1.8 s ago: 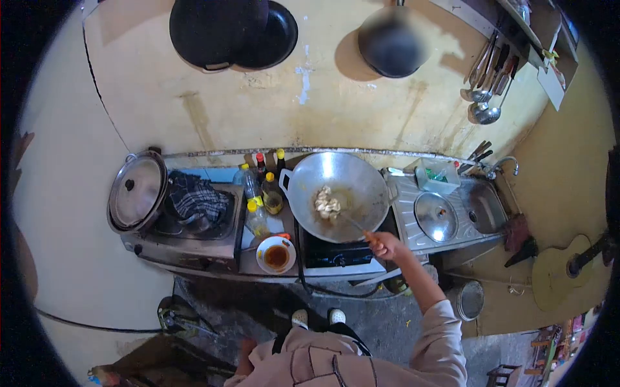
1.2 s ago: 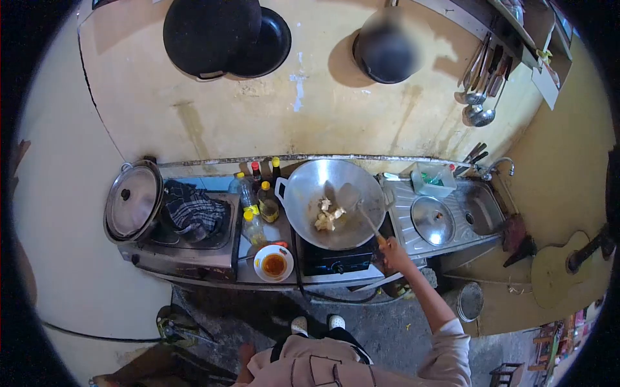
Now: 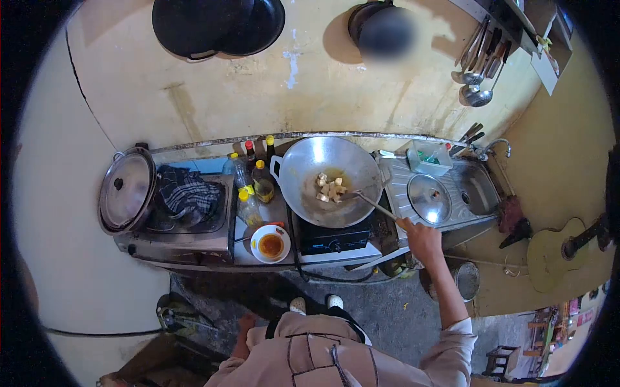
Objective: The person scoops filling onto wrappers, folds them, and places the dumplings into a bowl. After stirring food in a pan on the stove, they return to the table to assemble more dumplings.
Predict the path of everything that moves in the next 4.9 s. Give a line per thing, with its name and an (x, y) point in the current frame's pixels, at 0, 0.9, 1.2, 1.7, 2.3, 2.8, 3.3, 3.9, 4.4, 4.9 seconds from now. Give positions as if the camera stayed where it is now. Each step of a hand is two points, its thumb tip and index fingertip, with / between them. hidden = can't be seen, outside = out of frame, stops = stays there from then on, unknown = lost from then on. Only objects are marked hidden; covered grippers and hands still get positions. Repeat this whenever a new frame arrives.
metal spatula with wooden handle: (376, 206) (350, 194) (353, 204) (358, 209) stops
left hand: (254, 316)/(253, 317) (252, 325)/(253, 327) (255, 331)/(255, 332) (276, 354)/(278, 351) outside (263, 386)/(262, 384) (283, 341)/(284, 340) (274, 372)/(273, 373) (254, 344)/(254, 345) (249, 342)/(246, 344)
right hand: (411, 230)/(408, 222) (371, 222)/(370, 208) (374, 235)/(379, 215) (383, 308)/(382, 298) (377, 378)/(377, 374) (366, 358)/(368, 356) (361, 299)/(366, 298) (342, 244)/(337, 249) (334, 244)/(334, 244) (334, 246)/(335, 246)

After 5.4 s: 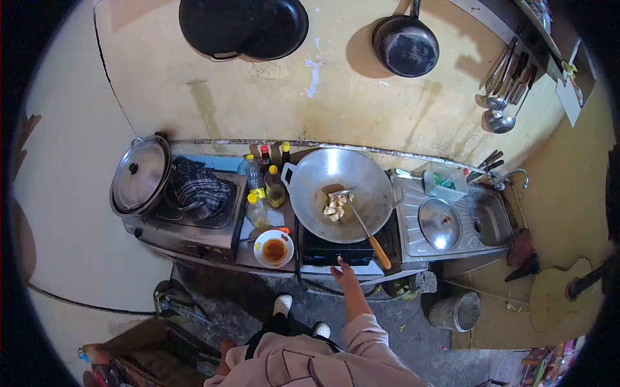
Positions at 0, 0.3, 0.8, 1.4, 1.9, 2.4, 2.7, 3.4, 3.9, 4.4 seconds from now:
metal spatula with wooden handle: (365, 227) (365, 227) (364, 227) (376, 232) (366, 205) (377, 239) (368, 223) (352, 222) (350, 230) (350, 230)
left hand: (235, 339)/(233, 341) (237, 341)/(235, 343) (242, 334)/(242, 332) (244, 329)/(241, 329) (242, 329)/(239, 328) (248, 325)/(246, 325) (244, 326)/(242, 326) (232, 315)/(231, 312) (240, 361)/(238, 360) (227, 381)/(228, 381)
right hand: (339, 260)/(338, 261) (406, 268)/(402, 269) (377, 257)/(385, 252) (401, 261)/(405, 261) (369, 237)/(378, 233) (399, 275)/(405, 265) (379, 261)/(386, 256) (348, 256)/(356, 253) (369, 280)/(381, 272) outside

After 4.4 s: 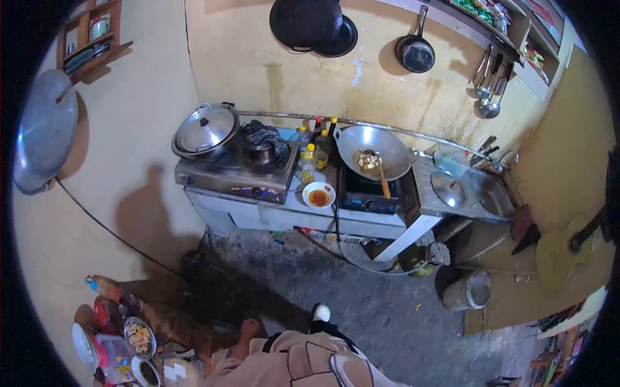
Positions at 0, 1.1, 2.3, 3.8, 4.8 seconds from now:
square dumpling wrapper: hidden (164, 381) (165, 377) outside outside
left hand: (256, 323)/(256, 324) outside outside stops
right hand: (367, 369)/(368, 371) (268, 377)/(269, 371) (176, 381)/(166, 369) outside outside

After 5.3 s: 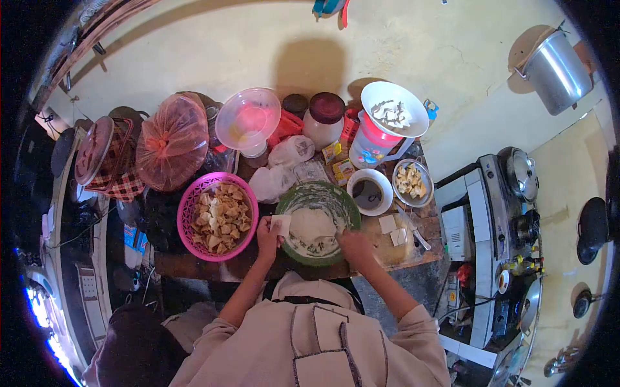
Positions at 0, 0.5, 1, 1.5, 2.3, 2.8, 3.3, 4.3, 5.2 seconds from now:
metal spoon: (335, 236) (340, 231) (341, 231) (339, 242) (329, 251) (325, 256) (354, 226) (358, 233) (365, 216)
square dumpling wrapper: (281, 225) (281, 224) (280, 224) (279, 224) (299, 235) (312, 243) (315, 227) (330, 229) (331, 226)
left hand: (278, 221)/(277, 223) (278, 221)/(277, 222) (278, 220)/(277, 221) (277, 220)/(276, 221) (298, 238)/(294, 233) (316, 245)/(313, 238) (309, 225)/(310, 220) (322, 227)/(328, 226) (323, 227)/(329, 221)
right hand: (344, 244)/(341, 239) (345, 241)/(345, 238) (349, 236)/(349, 236) (348, 245)/(348, 244) (339, 261)/(337, 254) (337, 260)/(335, 255) (372, 232)/(367, 229) (370, 245)/(368, 237) (377, 232)/(374, 226)

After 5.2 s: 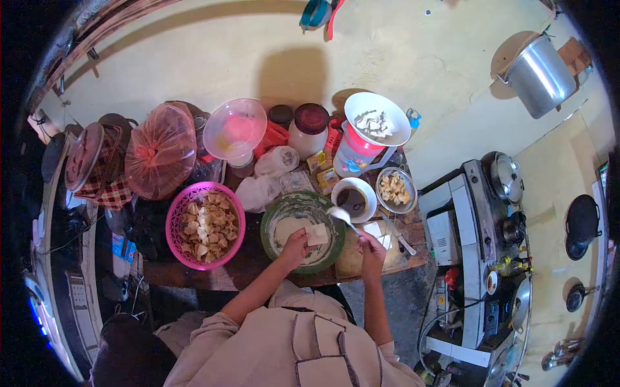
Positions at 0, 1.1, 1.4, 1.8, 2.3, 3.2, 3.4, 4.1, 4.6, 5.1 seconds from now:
metal spoon: (350, 223) (340, 213) (336, 213) (333, 210) (334, 208) (329, 208) stops
square dumpling wrapper: (317, 234) (327, 229) (321, 231) (318, 223) (323, 222) (324, 223) (324, 223) (324, 223) (329, 227) (326, 232)
left hand: (309, 235)/(314, 229) (318, 228)/(322, 226) (317, 227)/(321, 225) (311, 220)/(313, 212) (321, 223)/(320, 216) (314, 226)/(314, 218) (318, 229)/(317, 218) (317, 225)/(319, 218) (322, 229)/(322, 222) (321, 231)/(322, 226)
right hand: (361, 239)/(358, 232) (331, 232)/(341, 222) (336, 236)/(341, 227) (331, 234)/(331, 233) (331, 230)/(341, 221) (335, 228)/(338, 223) (333, 230)/(335, 224) (330, 228)/(334, 220) (331, 233)/(334, 225) (329, 236)/(332, 228)

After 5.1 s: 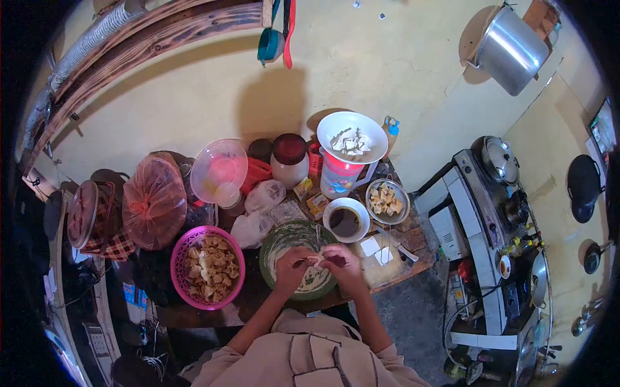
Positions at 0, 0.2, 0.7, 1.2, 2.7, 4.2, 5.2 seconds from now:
metal spoon: (318, 235) (318, 235) (318, 235) (318, 235) (318, 235) (321, 255) (321, 268)
square dumpling wrapper: (318, 260) (315, 260) (345, 126) hidden hidden hidden hidden
square dumpling wrapper: hidden hidden hidden hidden (375, 253) (291, 300) (291, 300)
left hand: (312, 260)/(313, 255) (308, 259)/(304, 251) (269, 263)/(272, 262) (270, 265)/(273, 263) (295, 273)/(297, 270) (289, 297)/(287, 294) (290, 296)/(287, 293)
right hand: (321, 263)/(323, 255) (320, 265)/(318, 253) (348, 128)/(348, 122) (383, 170)/(382, 163) (370, 250)/(373, 248) (328, 268)/(331, 267) (329, 274)/(332, 272)

